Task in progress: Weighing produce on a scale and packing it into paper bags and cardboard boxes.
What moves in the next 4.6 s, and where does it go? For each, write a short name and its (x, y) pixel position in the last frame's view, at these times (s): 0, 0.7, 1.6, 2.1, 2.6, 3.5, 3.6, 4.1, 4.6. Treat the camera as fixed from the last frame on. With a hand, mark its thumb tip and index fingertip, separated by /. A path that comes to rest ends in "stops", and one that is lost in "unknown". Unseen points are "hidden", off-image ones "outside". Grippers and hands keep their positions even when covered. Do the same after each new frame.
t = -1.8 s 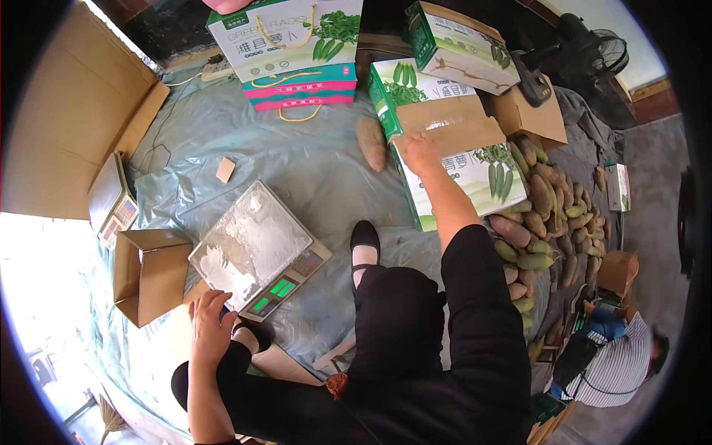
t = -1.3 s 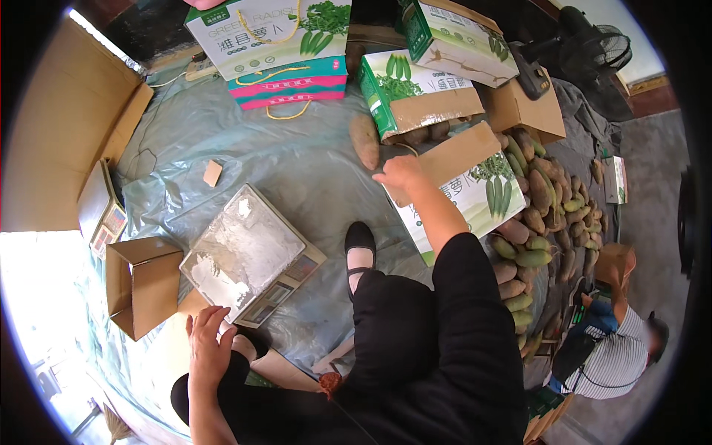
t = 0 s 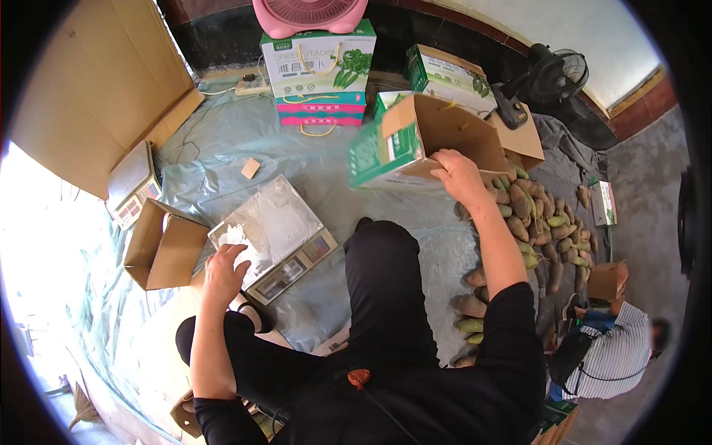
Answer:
green and white gift box with yellow handles: (428, 142) (254, 160) (243, 228) (247, 228) (244, 227) (239, 229) (248, 225) (272, 227) (281, 230)
left hand: (248, 264)/(245, 249) (182, 244)/(168, 229) (194, 285)/(181, 253) (195, 288)/(181, 253) (194, 289)/(180, 253) (178, 279)/(167, 246) (182, 267)/(169, 238) (225, 250)/(222, 232) (241, 271)/(239, 245)
right hand: (435, 174)/(433, 164) (262, 211)/(253, 210) (240, 281)/(239, 277) (253, 184)/(262, 179) (260, 178)/(260, 176) (309, 211)/(300, 198) (306, 205)/(298, 195) (410, 272)/(411, 271) (448, 318)/(449, 313)

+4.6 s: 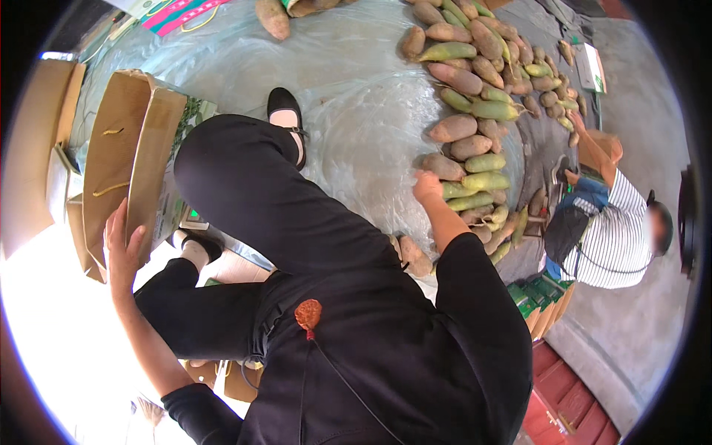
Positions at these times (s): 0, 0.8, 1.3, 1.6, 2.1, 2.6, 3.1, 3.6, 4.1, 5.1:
green and white gift box with yellow handles: (139, 167) (130, 170) (126, 173) (122, 180) (122, 176) (128, 169) (136, 166) (135, 169) (137, 167) (129, 172)
large brown radish: (441, 167) (411, 158) (342, 50) (122, 75) (134, 156) (149, 137) stops
green radish: (458, 190) (458, 190) (458, 190) (458, 190) (458, 190) (458, 190) (458, 190) (458, 190) (447, 187) (412, 131)
left hand: (138, 225)/(125, 199) (148, 215)/(140, 209) (147, 214)/(143, 204) (149, 221)/(145, 206) (144, 219)/(143, 209) (145, 218)/(138, 208) (136, 219)/(126, 209) (132, 218)/(120, 212) (134, 224)/(124, 219) (147, 218)/(144, 209)
right hand: (416, 186)/(417, 179) (430, 169)/(424, 148) (360, 54)/(371, 11) (128, 65)/(123, 12) (140, 171)/(137, 131) (125, 151)/(116, 138) (349, 129)/(349, 121) (433, 188)/(434, 189) (471, 177)/(471, 184) (426, 156)/(423, 142)

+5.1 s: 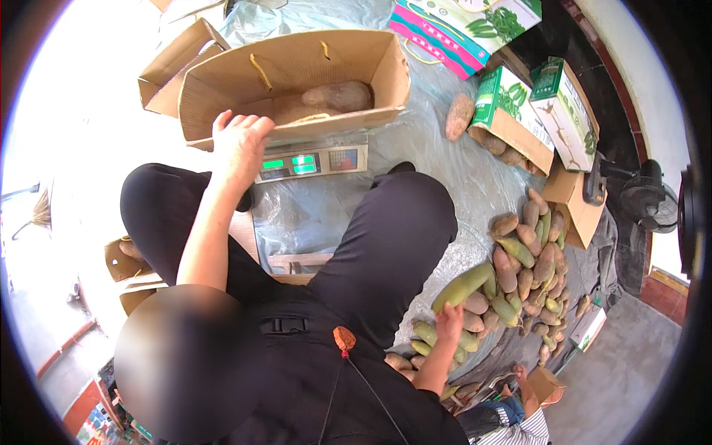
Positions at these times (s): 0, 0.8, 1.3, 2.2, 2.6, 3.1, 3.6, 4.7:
green radish: (463, 286) (285, 104) (290, 120) stops
tapered green radish: (516, 251) (516, 251) (516, 251) (516, 251) (516, 251) (516, 251) (506, 259) (262, 97)
left hand: (261, 137)/(269, 130) (267, 138)/(277, 133) (262, 134)/(269, 125) (239, 131)/(240, 115) (225, 134)/(227, 115) (231, 137)/(235, 122) (261, 141)/(266, 134) (269, 139)/(274, 138)
right hand: (446, 304)/(452, 293) (318, 120)/(313, 102) (269, 100)/(263, 77) (455, 246)/(456, 243) (490, 246)/(486, 245) (496, 246)/(493, 243) (519, 265)/(520, 265) (261, 70)/(256, 60)

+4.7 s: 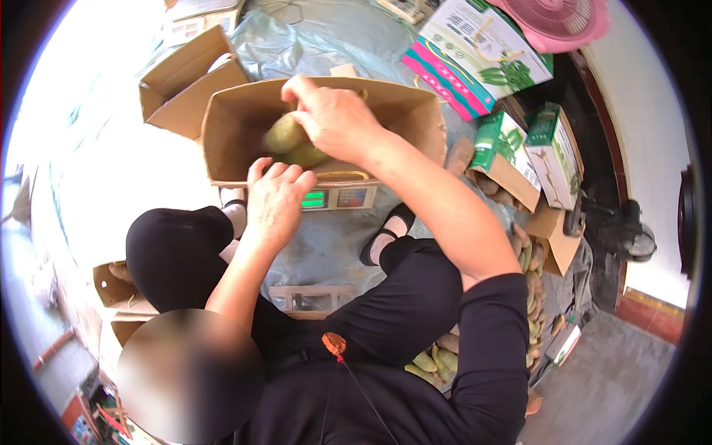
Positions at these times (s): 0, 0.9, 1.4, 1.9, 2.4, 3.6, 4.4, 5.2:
green and white gift box with yellow handles: (323, 131) (328, 135) (313, 132) (327, 129) (326, 133) (324, 137) (321, 134) (340, 137)
small brown radish: (492, 254) (492, 254) (492, 254) (491, 254) (480, 215) hidden hidden (359, 162)
yellow-green radish: hidden hidden hidden hidden hidden hidden (382, 324) (430, 280)
left hand: (300, 187)/(305, 186) (279, 177)/(283, 165) (258, 178)/(263, 168) (277, 183)/(281, 176) (282, 194)/(291, 183) (281, 184)/(283, 170) (278, 174)/(277, 156) (291, 187)/(297, 179)
right hand: (301, 113)/(295, 99) (448, 262)/(450, 259) (475, 265)/(479, 271) (488, 261)/(486, 267) (481, 228)/(484, 227) (456, 203)/(461, 194) (401, 299)/(405, 295) (391, 310)/(397, 304)

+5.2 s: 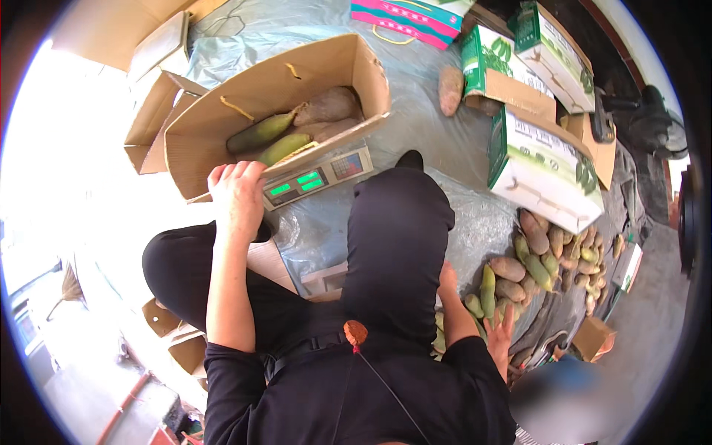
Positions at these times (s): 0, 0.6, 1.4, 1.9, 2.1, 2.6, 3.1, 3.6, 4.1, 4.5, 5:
green and white gift box with yellow handles: (278, 119) (262, 125) (270, 125) (268, 128) (281, 127) (254, 126) (250, 133) (250, 137) (235, 139) (244, 142) (249, 138)
yellow-green radish: (439, 228) (464, 102) (247, 138) stops
greenish-brown radish: (408, 279) (408, 279) (408, 279) (408, 279) (408, 279) (421, 255) (442, 213) (475, 137) (205, 133) (254, 147) (252, 151)
left hand: (251, 183)/(253, 173) (250, 190)/(259, 179) (256, 183)/(257, 172) (249, 178)/(246, 153) (249, 177)/(246, 152) (262, 186)/(260, 177) (275, 177)/(273, 168) (293, 193)/(274, 170) (278, 188)/(271, 155) (290, 180)/(283, 157) (286, 182)/(276, 151)
right hand: (427, 269)/(433, 260) (482, 124)/(512, 88) (442, 209)/(443, 199) (410, 285)/(411, 279) (418, 293)/(426, 287) (355, 245)/(362, 231) (410, 217)/(425, 196) (494, 136)/(540, 111) (257, 118)/(209, 85) (284, 134)/(250, 125) (450, 94)/(450, 83)

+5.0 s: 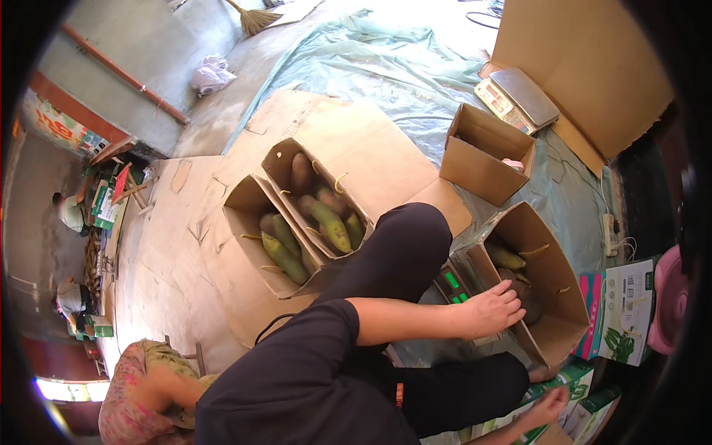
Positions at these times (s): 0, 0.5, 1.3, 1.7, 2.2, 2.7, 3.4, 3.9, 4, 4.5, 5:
green and white gift box with yellow handles: (525, 284) (528, 282) (531, 282) (524, 280) (522, 279) (530, 270) (519, 275) (535, 287) (535, 279) stops
brown radish with pale tip: hidden hidden hidden hidden (589, 377) (561, 299) (520, 294) (520, 294) (520, 294) hidden hidden
gift box filled with radishes: (317, 200) (317, 200) (317, 200) (317, 200) (317, 200) (317, 200) (317, 200) (317, 200) (317, 200) (309, 202) (295, 214)
left hand: (498, 321)/(519, 308) (494, 320)/(520, 307) (495, 317)/(518, 305) (488, 326)/(519, 305) (495, 320)/(519, 306) (494, 316)/(518, 303) (496, 320)/(517, 306) (504, 298)/(529, 284) (474, 267)/(495, 245) (303, 241)/(308, 240) (274, 253)/(275, 254)
right hand: (554, 387)/(559, 383) (509, 395)/(518, 395) (510, 398)/(518, 399) (517, 399)/(526, 401) (571, 382)/(593, 381) (545, 324)/(574, 300) (555, 323)/(575, 301) (558, 337)/(573, 322) stops

